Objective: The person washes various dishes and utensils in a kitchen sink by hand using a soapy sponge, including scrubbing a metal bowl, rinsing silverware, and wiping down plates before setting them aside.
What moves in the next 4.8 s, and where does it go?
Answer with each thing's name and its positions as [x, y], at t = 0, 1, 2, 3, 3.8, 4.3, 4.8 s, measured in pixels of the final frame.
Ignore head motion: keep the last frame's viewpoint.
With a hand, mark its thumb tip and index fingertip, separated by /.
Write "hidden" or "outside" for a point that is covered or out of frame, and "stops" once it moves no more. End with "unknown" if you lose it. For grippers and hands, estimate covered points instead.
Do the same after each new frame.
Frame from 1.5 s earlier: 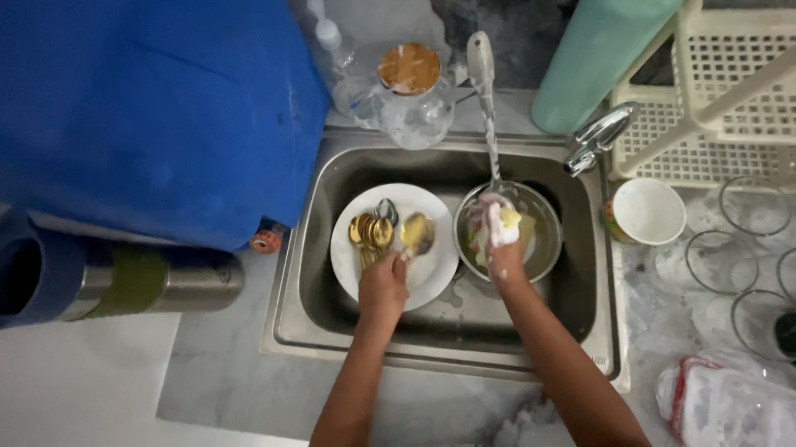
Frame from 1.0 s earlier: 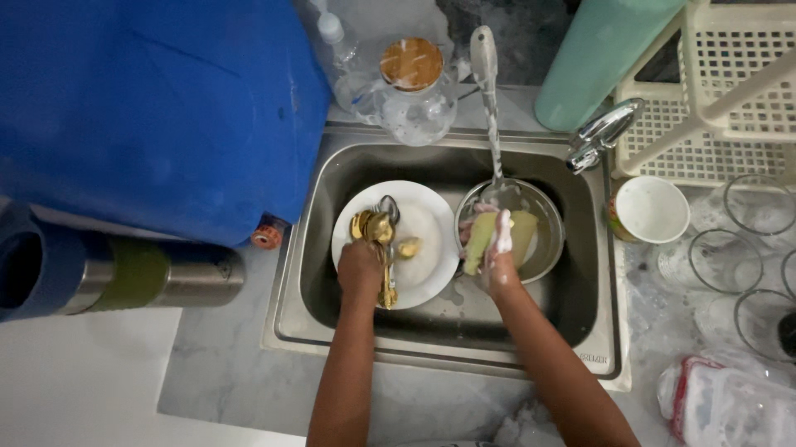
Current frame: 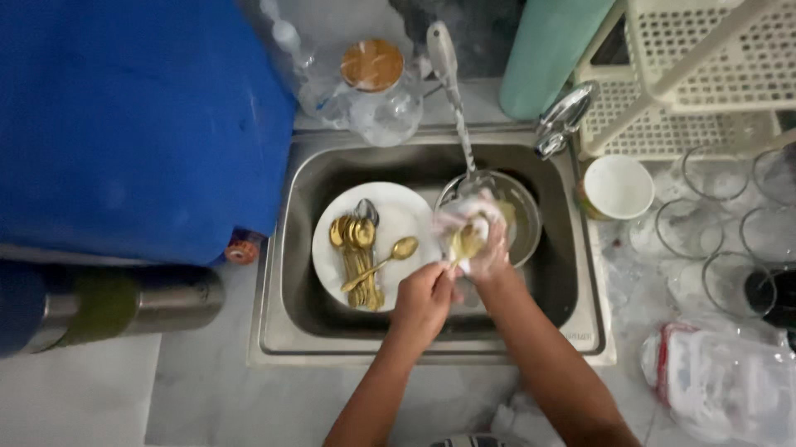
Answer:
soapy yellow sponge: [470, 231] [476, 237] [503, 222] [444, 225] [467, 221] [469, 239] [483, 227]
gold spoon: [382, 263] [382, 263] [382, 263] [417, 262] [445, 265] [455, 274] [477, 225]
gold spoon: [458, 257] [459, 257] [479, 250] [493, 239] hidden hidden hidden
left hand: [449, 279]/[456, 294] [446, 288]/[446, 282] [466, 290]/[464, 295] [413, 278]/[405, 268] [439, 290]/[424, 275] [447, 279]/[450, 291] [448, 296]/[445, 288]
right hand: [493, 199]/[478, 224] [485, 227]/[449, 240] [524, 208]/[487, 236] [433, 243]/[429, 230] [449, 222]/[461, 229] [492, 211]/[467, 221] [476, 220]/[476, 218]

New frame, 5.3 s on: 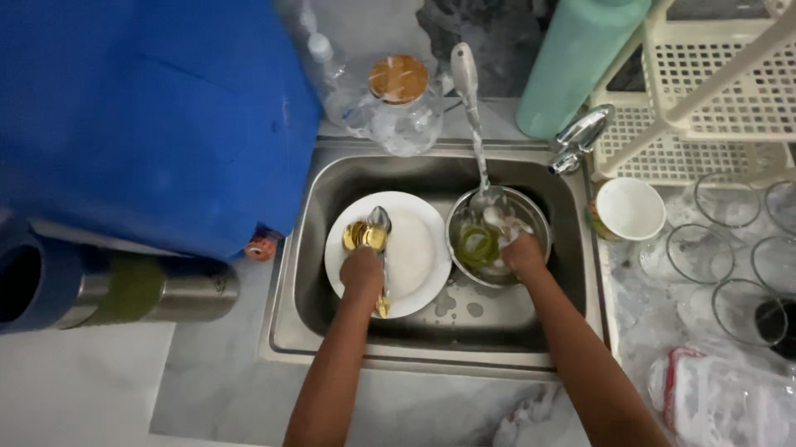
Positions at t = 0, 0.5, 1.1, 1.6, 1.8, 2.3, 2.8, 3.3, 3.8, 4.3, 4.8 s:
soapy yellow sponge: [512, 233] [508, 229] [450, 236] [470, 249] [507, 243] [493, 277] [490, 304] [493, 316] [473, 341] [481, 357] [482, 354]
gold spoon: [506, 228] [500, 229] [517, 242] stops
gold spoon: [372, 252] [374, 256] [430, 263] [447, 276] [464, 273] [457, 271] [461, 288] [462, 291] [418, 279] [425, 276] [432, 284]
left hand: [378, 263]/[373, 267] [367, 268]/[365, 270] [428, 279]/[427, 287] [446, 295]/[441, 302] [457, 299]/[456, 301] [442, 297]/[455, 298] [451, 317]/[459, 308] [461, 341]/[460, 326] [429, 299]/[434, 300] [429, 302]/[435, 299] [434, 304]/[442, 304]
right hand: [500, 254]/[502, 249] [499, 245]/[504, 238] [434, 262]/[442, 252] [445, 264]/[455, 265] [502, 226]/[498, 248] [500, 259]/[483, 259] [458, 295]/[465, 298] [455, 306]/[463, 308] [451, 355]/[456, 335] [450, 348]/[453, 358] [448, 358]/[453, 366]

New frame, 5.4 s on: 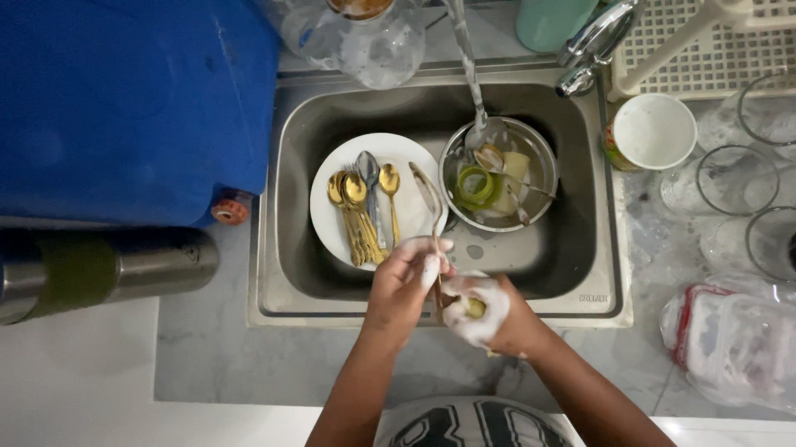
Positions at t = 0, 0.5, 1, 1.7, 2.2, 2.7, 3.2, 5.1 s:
soapy yellow sponge: [475, 309] [480, 313] [464, 283] [468, 189] [482, 184] [479, 213] [461, 211] [490, 196]
gold spoon: [437, 236] [421, 241] [405, 219] [407, 218] [450, 228] [462, 236] [456, 191] [528, 200]
gold spoon: hidden hidden [420, 248] [409, 215] [409, 215] [409, 215] [409, 215] [494, 223]
left hand: [435, 263]/[445, 254] [432, 262]/[446, 245] [416, 244]/[416, 253] [404, 244]/[407, 248] [440, 257]/[454, 249] [455, 254]/[463, 271] [452, 253]/[455, 256] [457, 259]/[475, 259]
right hand: [448, 322]/[441, 299] [444, 342]/[440, 312] [446, 294]/[446, 287] [458, 191]/[448, 187] [485, 168]/[463, 184] [479, 200]/[475, 233] [452, 231]/[451, 242] [511, 157]/[499, 175]

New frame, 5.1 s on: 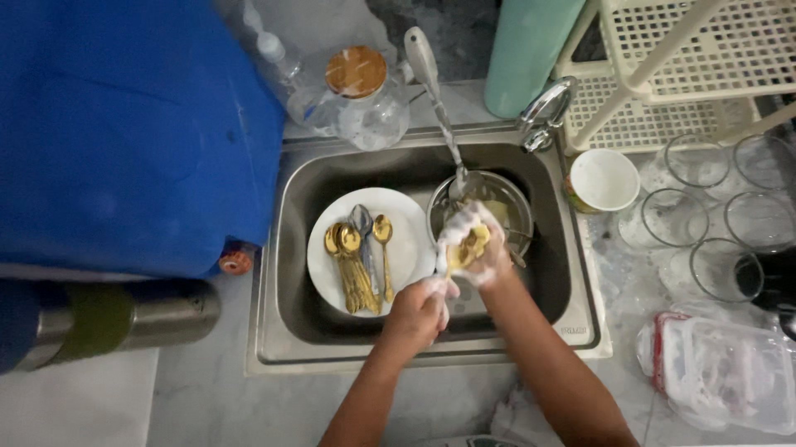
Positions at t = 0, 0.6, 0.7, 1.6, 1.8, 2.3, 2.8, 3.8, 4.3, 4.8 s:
soapy yellow sponge: [469, 242] [489, 237] [467, 254] [523, 212] [610, 173] [612, 168] [468, 222] [455, 246] [459, 249] [497, 240]
gold spoon: [460, 258] [474, 241] [464, 222] [478, 216] stops
small gold spoon: [384, 250] [384, 250] [384, 250] [380, 241] [385, 238] [414, 233] [459, 266] [446, 271] [457, 238] [484, 225]
left hand: [442, 300]/[458, 299] [457, 283]/[458, 280] [454, 280]/[458, 273] [385, 267]/[383, 270] [386, 267]/[385, 268] [410, 260]/[410, 261] [456, 287]/[463, 300] [449, 297]/[453, 303] [445, 286]/[452, 295] [356, 267]/[349, 277]
right hand: [485, 208]/[476, 223] [485, 233]/[473, 241] [473, 252]/[463, 265] [529, 234]/[533, 237] [603, 201]/[607, 207] [602, 184]/[606, 187] [467, 229]/[466, 219] [455, 232]/[438, 235] [446, 259]/[441, 244] [490, 250]/[496, 250]

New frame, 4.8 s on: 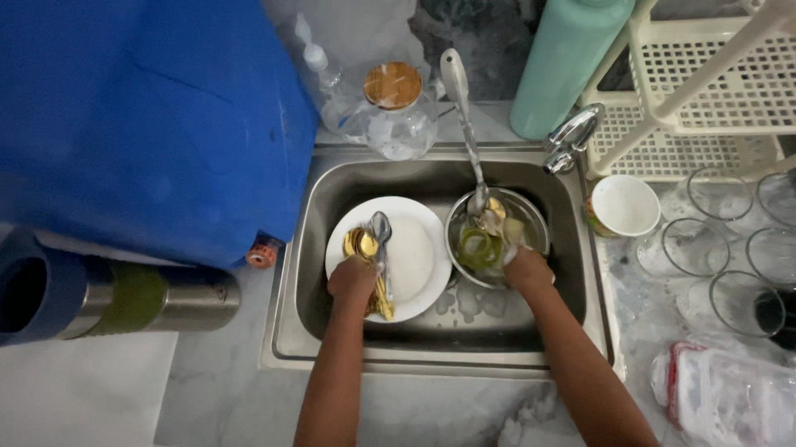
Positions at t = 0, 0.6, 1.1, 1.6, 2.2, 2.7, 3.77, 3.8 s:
soapy yellow sponge: [514, 255] [521, 248] [520, 247] [518, 237] [484, 233] [477, 253] [473, 261] [470, 263]
gold spoon: hidden [355, 252] [353, 252] [348, 235] [462, 259] [467, 266] [476, 238] [468, 237]
left hand: [375, 270]/[366, 278] [362, 266]/[360, 279] [366, 267]/[359, 273] [350, 257]/[351, 266] [450, 292]/[448, 300] [461, 294]/[462, 298] [448, 291]/[448, 276] [453, 290]/[443, 270]
right hand: [506, 264]/[511, 265] [519, 259]/[526, 262] [515, 256]/[523, 262] [506, 241]/[511, 245] [463, 228]/[465, 219] [494, 241]/[482, 227] [463, 258]/[462, 252] [456, 268]/[458, 264]

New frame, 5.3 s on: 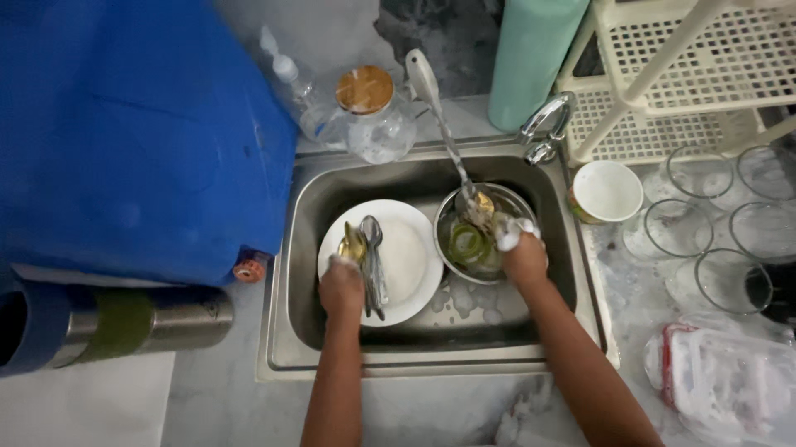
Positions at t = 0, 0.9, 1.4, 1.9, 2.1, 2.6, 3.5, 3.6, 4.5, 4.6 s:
soapy yellow sponge: [516, 232] [481, 243] [494, 237] [496, 230] [456, 251] [452, 264] [516, 236] [518, 238] [608, 179] [619, 172]
gold spoon: [347, 248] [461, 269] [472, 270] [462, 268] [442, 263] [443, 238] [492, 222] [495, 225] [496, 237] [496, 237]
gold spoon: hidden hidden hidden hidden hidden hidden [352, 265] [352, 265] [345, 264] [346, 250]
left hand: [351, 273]/[335, 266] [449, 305]/[459, 309] [461, 299]/[460, 290] [445, 297]/[455, 298] [433, 290]/[433, 292] [438, 285]/[438, 276] [356, 281]/[354, 283] [355, 290]/[348, 290] [347, 280]/[352, 285] [353, 277]/[358, 276]
right hand: [512, 247]/[515, 252] [463, 235]/[461, 230] [484, 231]/[482, 251] [521, 219]/[496, 209] [465, 231]/[448, 236] [431, 273]/[440, 256] [506, 251]/[513, 247] [509, 257]/[512, 248] [585, 202]/[609, 195] [611, 199]/[614, 186]

